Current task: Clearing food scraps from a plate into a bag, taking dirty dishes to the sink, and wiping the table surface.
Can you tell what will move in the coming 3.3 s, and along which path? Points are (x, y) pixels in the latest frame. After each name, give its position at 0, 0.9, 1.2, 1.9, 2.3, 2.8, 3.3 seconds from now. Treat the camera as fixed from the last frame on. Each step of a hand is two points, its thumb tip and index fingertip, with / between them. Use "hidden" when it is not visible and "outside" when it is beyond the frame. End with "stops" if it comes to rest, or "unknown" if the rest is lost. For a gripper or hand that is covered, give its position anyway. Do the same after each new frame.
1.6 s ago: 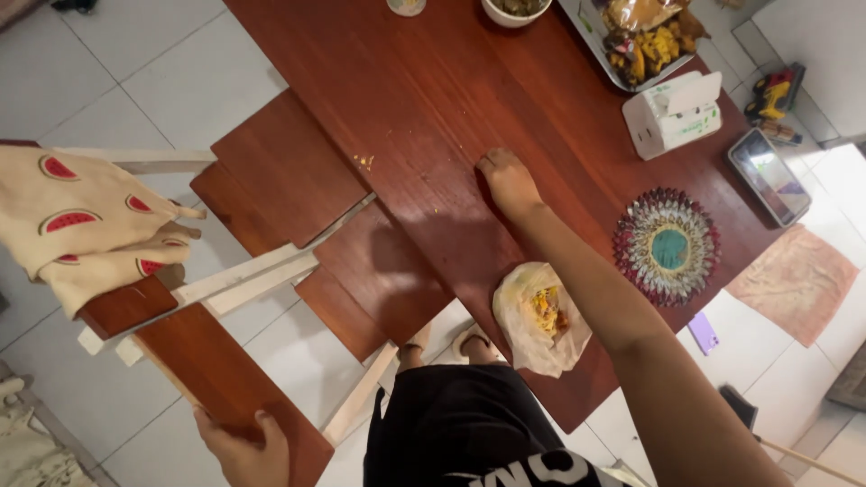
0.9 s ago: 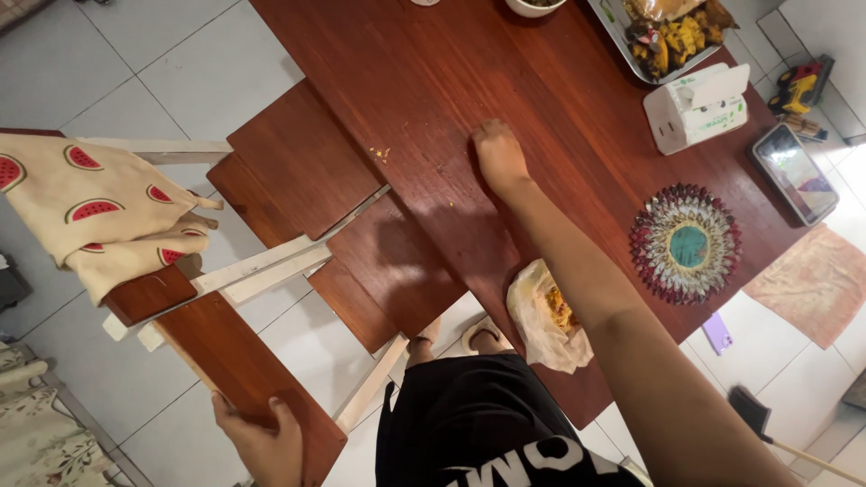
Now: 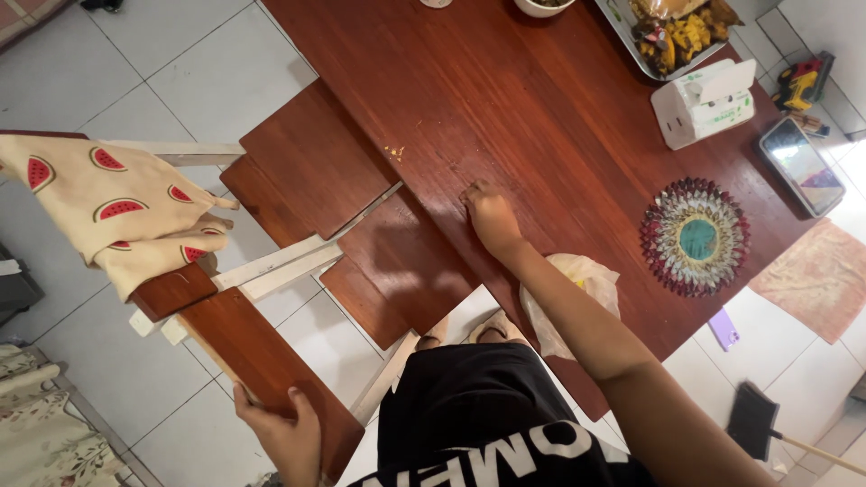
right hand: (468, 198)/(463, 200) (453, 168)/(453, 178) (434, 136)/(432, 140) (422, 125)/(417, 134) (390, 148)/(382, 145) (403, 165)/(388, 155) (406, 168)/(394, 166)

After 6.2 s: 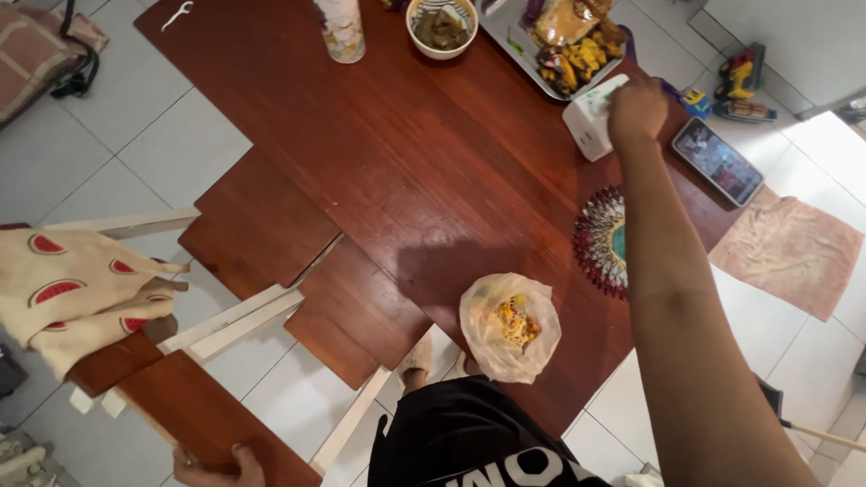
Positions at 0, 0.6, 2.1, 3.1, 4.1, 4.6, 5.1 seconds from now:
white tissue sheet: (616, 92) (629, 97) (342, 179) (395, 168) (280, 224) (254, 166) (271, 234)
right hand: (615, 104)/(621, 102) (625, 146)/(618, 82) (370, 214)/(362, 185) (433, 142)/(418, 144) (354, 209)/(336, 206) (302, 154)/(295, 155) (329, 226)/(331, 217)

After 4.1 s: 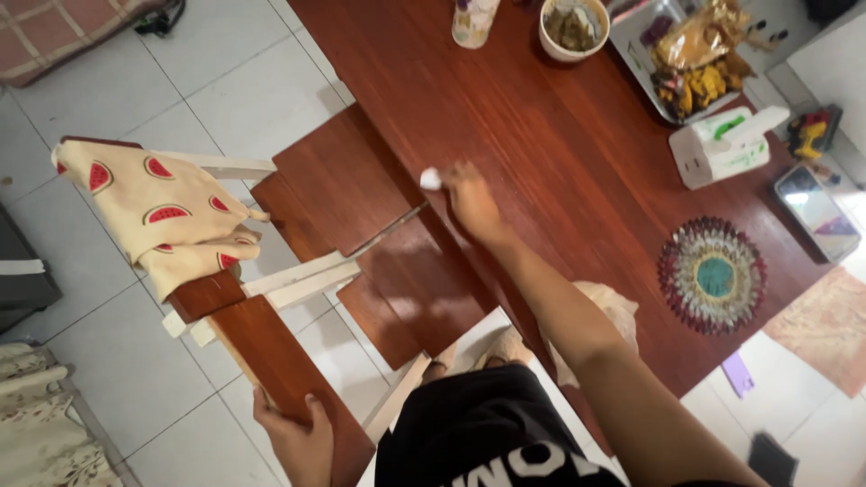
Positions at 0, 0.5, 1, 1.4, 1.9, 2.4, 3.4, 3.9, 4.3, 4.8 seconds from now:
translucent plastic bag of scraps: (598, 325) (598, 325) (598, 325) (598, 325) (598, 325) (592, 331) (598, 339) (621, 309) (613, 258) (600, 255)
white tissue sheet: (432, 179) (392, 121) (423, 187) (455, 210) (792, 381) (728, 366) outside stops
left hand: (308, 397)/(255, 390) (307, 395)/(255, 390) (307, 399)/(252, 390) (306, 399)/(254, 391) (439, 318)/(437, 297) (573, 342)/(579, 294) (596, 335)/(582, 289) (588, 296)/(583, 278) (589, 287)/(577, 261) (513, 257)/(496, 239)
right hand: (453, 186)/(436, 180) (407, 123)/(399, 123) (423, 198)/(425, 190) (436, 201)/(430, 202) (622, 332)/(621, 324) (580, 325)/(582, 323) (617, 344)/(617, 335) (669, 290)/(658, 284) (670, 241)/(656, 226) (713, 198)/(690, 197)

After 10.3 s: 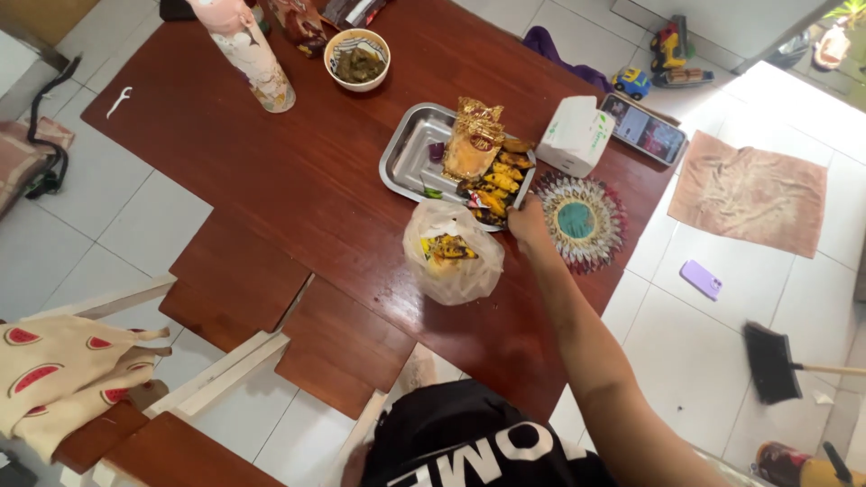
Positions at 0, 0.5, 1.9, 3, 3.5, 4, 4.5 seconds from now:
metal tray of food: (456, 165) (467, 228) (472, 238) stops
small red and white wrapper: (478, 202) (478, 202) (457, 301) hidden hidden hidden hidden
spotted yellow banana: (492, 204) (492, 204) (492, 204) (486, 267) (433, 305) stops
spotted yellow banana: (502, 181) (502, 181) (502, 181) (502, 181) (502, 181) (510, 246) (443, 292)
left hand: (369, 475)/(383, 464) (355, 386)/(370, 380) (158, 461)/(135, 472) (156, 455)/(143, 465) (152, 457)/(140, 463) stops
right hand: (504, 203)/(511, 197) (523, 274)/(528, 266) (466, 306)/(466, 312) (484, 276)/(490, 259) (455, 288)/(455, 289) (513, 254)/(509, 245) (454, 303)/(437, 303)

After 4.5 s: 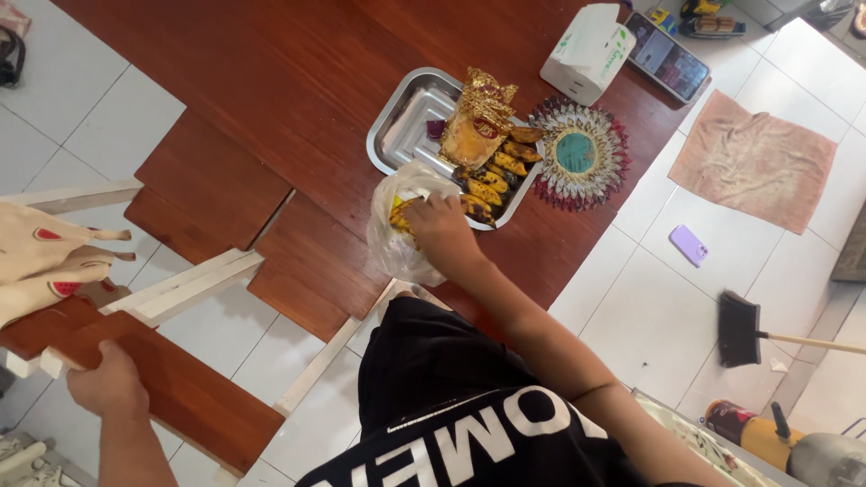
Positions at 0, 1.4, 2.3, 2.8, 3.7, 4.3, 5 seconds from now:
small yellow banana: hidden hidden hidden (483, 193) (482, 195) (467, 199) (443, 205)
right hand: (426, 217)/(408, 214) (440, 209)/(428, 197) (429, 226)/(423, 208) (506, 191)/(511, 176) (481, 207)/(484, 202) (465, 200)/(466, 207) (455, 201)/(430, 201)

